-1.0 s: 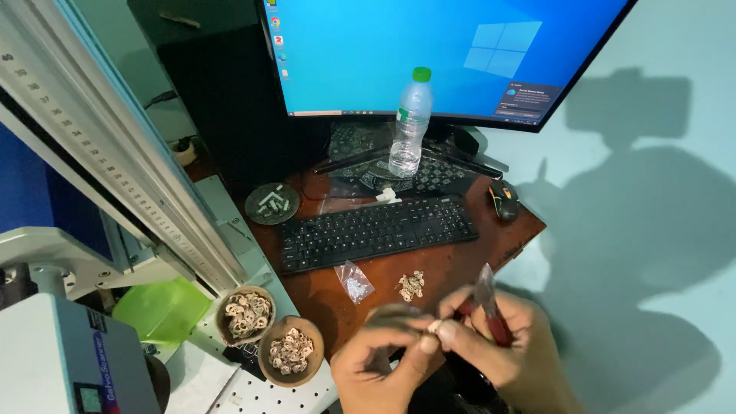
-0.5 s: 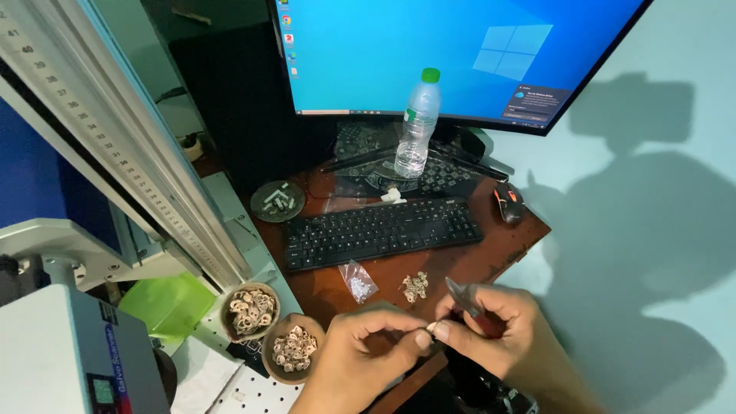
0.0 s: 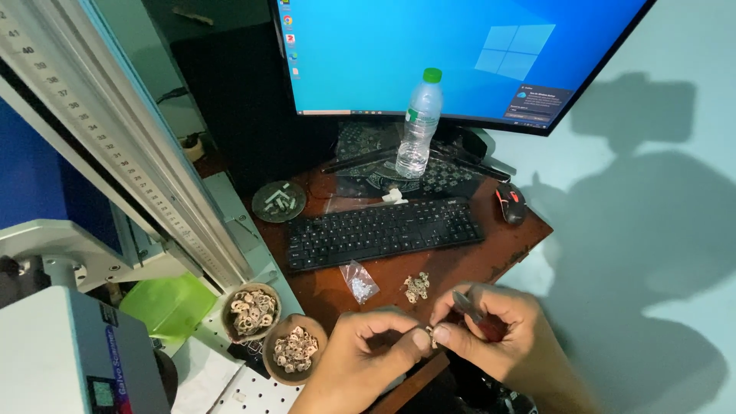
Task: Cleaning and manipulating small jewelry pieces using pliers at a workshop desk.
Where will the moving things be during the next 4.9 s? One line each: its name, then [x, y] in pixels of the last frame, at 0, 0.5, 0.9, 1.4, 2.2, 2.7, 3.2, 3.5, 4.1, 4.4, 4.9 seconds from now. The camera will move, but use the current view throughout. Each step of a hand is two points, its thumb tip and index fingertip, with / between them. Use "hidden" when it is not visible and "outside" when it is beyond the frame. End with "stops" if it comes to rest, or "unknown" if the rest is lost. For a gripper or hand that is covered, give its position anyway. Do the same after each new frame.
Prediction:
red-handled pliers: [478, 317] [465, 336] [451, 341] [462, 339] [450, 338] [485, 333] [497, 354] [497, 361] [499, 366] [497, 364] [499, 343]
small rose-gold jewelry piece: [430, 335] [417, 320] [416, 321] [418, 311] [417, 314] [423, 330] [436, 372] [438, 375] [438, 372] hidden hidden
left hand: [430, 332]/[436, 342] [413, 319]/[419, 323] [412, 317]/[422, 321] [408, 315]/[421, 315] [407, 318]/[420, 322] [414, 325]/[421, 341] [426, 352]/[423, 379] [429, 353]/[427, 383] [426, 353]/[434, 375] [436, 353]/[433, 369] [432, 348]/[428, 351]
right hand: [437, 328]/[458, 339] [481, 338]/[455, 365] [467, 349]/[449, 358] [474, 349]/[458, 363] [463, 349]/[445, 360] [460, 346]/[443, 334] [439, 372]/[449, 361] [438, 366]/[483, 392] [468, 355]/[459, 377] [450, 365]/[494, 395] [448, 353]/[468, 355]

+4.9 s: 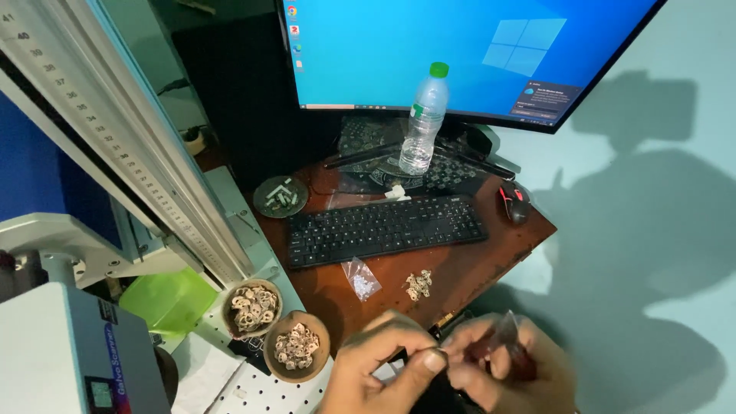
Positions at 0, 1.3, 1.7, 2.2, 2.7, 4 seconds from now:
red-handled pliers: [506, 346] [344, 322] hidden hidden hidden [389, 261]
left hand: [437, 350]/[433, 353] [287, 320]/[300, 298] [273, 330]/[290, 303] [274, 332]/[292, 306] [278, 329]/[299, 303] [357, 323]/[347, 285]
right hand: [453, 355]/[474, 358] [331, 324]/[331, 320] [303, 325]/[306, 324] [330, 298]/[332, 298] [344, 298]/[346, 299] [362, 290]/[367, 280]

